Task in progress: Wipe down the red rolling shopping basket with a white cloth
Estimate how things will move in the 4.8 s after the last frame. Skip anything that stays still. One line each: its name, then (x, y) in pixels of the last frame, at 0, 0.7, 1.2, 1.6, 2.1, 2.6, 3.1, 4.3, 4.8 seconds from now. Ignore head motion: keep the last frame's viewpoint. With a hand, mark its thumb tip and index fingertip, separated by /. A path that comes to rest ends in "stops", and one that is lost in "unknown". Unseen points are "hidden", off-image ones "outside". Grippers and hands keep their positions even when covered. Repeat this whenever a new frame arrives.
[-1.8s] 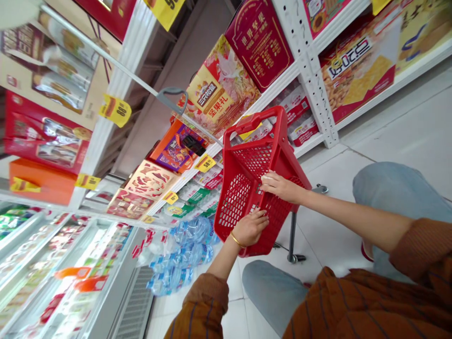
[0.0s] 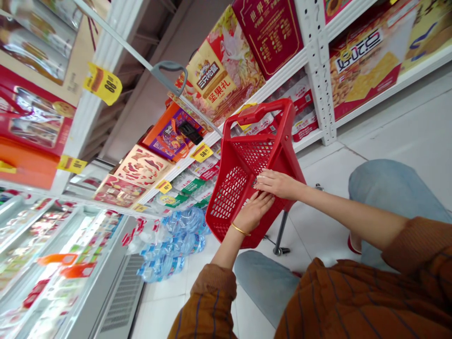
white cloth: (263, 173) (265, 170) (266, 171) (267, 172) (269, 160) hidden hidden hidden (272, 158)
left hand: (263, 211)/(275, 199) (273, 211)/(265, 190) (276, 202)/(265, 184) (273, 199)/(263, 185) (273, 201)/(264, 186) (264, 208)/(258, 194) (268, 195)/(262, 181) (268, 198)/(262, 182) (272, 196)/(264, 179)
right hand: (264, 187)/(256, 187) (265, 186)/(257, 185) (272, 168)/(262, 167) (268, 186)/(259, 184) (273, 171)/(264, 170) (267, 184)/(259, 180) (270, 187)/(257, 182) (269, 183)/(259, 179) (278, 166)/(266, 159)

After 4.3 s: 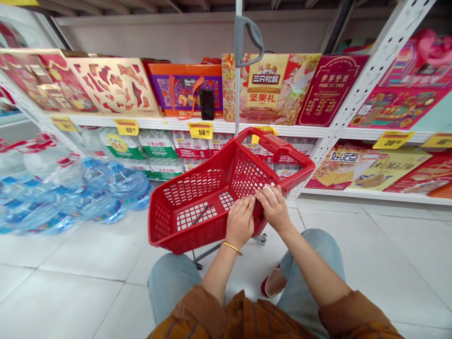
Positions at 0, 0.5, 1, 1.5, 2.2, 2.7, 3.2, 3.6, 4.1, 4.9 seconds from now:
white cloth: hidden (281, 184) (265, 188) (274, 184) (262, 185) (255, 185) (256, 188) (267, 182) (264, 192) (260, 199)
left hand: (249, 214)/(255, 197) (253, 214)/(260, 195) (254, 213)/(261, 195) (247, 210)/(260, 193) (242, 203)/(258, 187) (241, 193)/(255, 179) (243, 196)/(257, 180) (243, 192)/(258, 184) (241, 193)/(254, 185) (244, 201)/(256, 200)
right hand: (260, 201)/(254, 193) (279, 193)/(277, 181) (263, 204)/(259, 192) (265, 196)/(269, 185) (252, 205)/(261, 194) (251, 196)/(260, 185) (252, 197)/(263, 188) (258, 190)/(271, 182) (257, 200)/(267, 190) (255, 207)/(260, 197)

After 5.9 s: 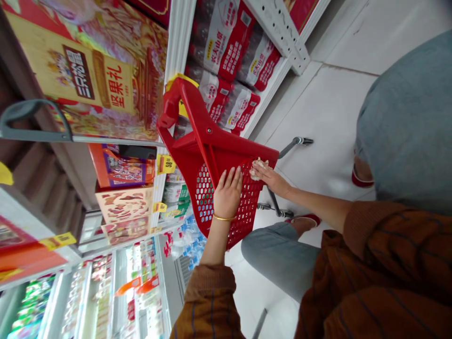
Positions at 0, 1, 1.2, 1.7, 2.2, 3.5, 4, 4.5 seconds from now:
white cloth: (257, 169) (249, 162) (250, 169) (251, 166) (264, 159) (253, 168) (248, 170) (242, 190)
left hand: (239, 186)/(244, 173) (241, 187)/(244, 173) (241, 186)/(244, 174) (241, 186)/(243, 173) (240, 187)/(244, 173) (240, 194)/(243, 181) (234, 202)/(239, 187) (235, 203)/(238, 189)
right hand: (262, 176)/(252, 169) (251, 161)/(249, 155) (253, 170)/(251, 158) (245, 177)/(244, 164) (263, 164)/(267, 153) (252, 179)/(248, 164) (247, 178)/(241, 165) (247, 198)/(236, 191)

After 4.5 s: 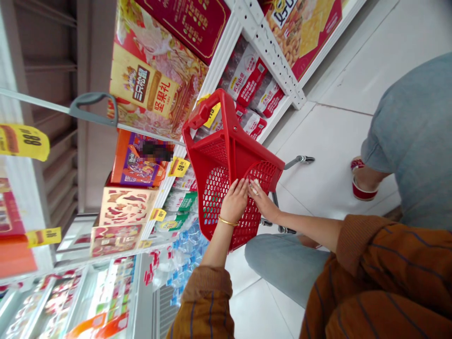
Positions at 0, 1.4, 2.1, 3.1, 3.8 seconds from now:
white cloth: (253, 187) (265, 169) (263, 188) (265, 187) (267, 185)
left hand: (246, 197)/(249, 186) (257, 207)/(258, 192) (257, 206)/(257, 189) (260, 210)/(263, 193) (261, 211)/(263, 197)
right hand: (256, 196)/(248, 186) (265, 177)/(262, 164) (265, 194)/(258, 183) (267, 192)/(264, 178) (266, 193)/(264, 181)

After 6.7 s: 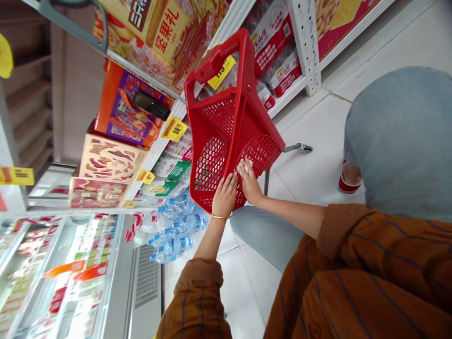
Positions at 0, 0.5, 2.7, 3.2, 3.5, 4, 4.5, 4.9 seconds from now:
white cloth: (244, 166) (241, 179) (247, 180) hidden hidden hidden (253, 189) (249, 193)
left hand: (234, 191)/(239, 177) (232, 197)/(236, 183) (234, 200)/(238, 187) (233, 202)/(238, 189) (234, 202)/(238, 189) (235, 201)/(239, 190) (230, 210)/(234, 198) (232, 209)/(235, 196)
right hand: (244, 175)/(241, 160) (242, 190)/(233, 180) (242, 180)/(243, 174) unknown

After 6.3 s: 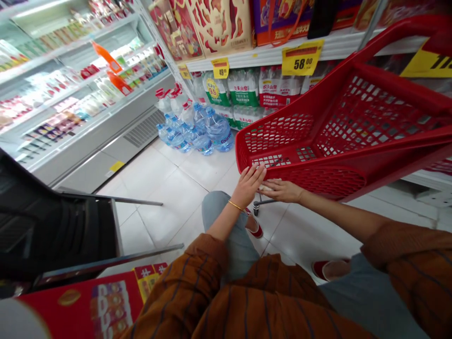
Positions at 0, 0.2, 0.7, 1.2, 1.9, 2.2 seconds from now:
white cloth: (267, 186) (267, 185) (281, 181) (271, 184) (284, 179) (299, 175)
left hand: (254, 183)/(266, 170) (256, 182)/(266, 170) (253, 182)/(265, 169) (257, 184)/(263, 169) (261, 181)/(263, 168) (264, 180)/(263, 167)
right hand: (269, 196)/(259, 195) (274, 193)/(262, 195) (287, 190)/(272, 187) (277, 192)/(265, 192) (292, 187)/(278, 186) (307, 183)/(290, 181)

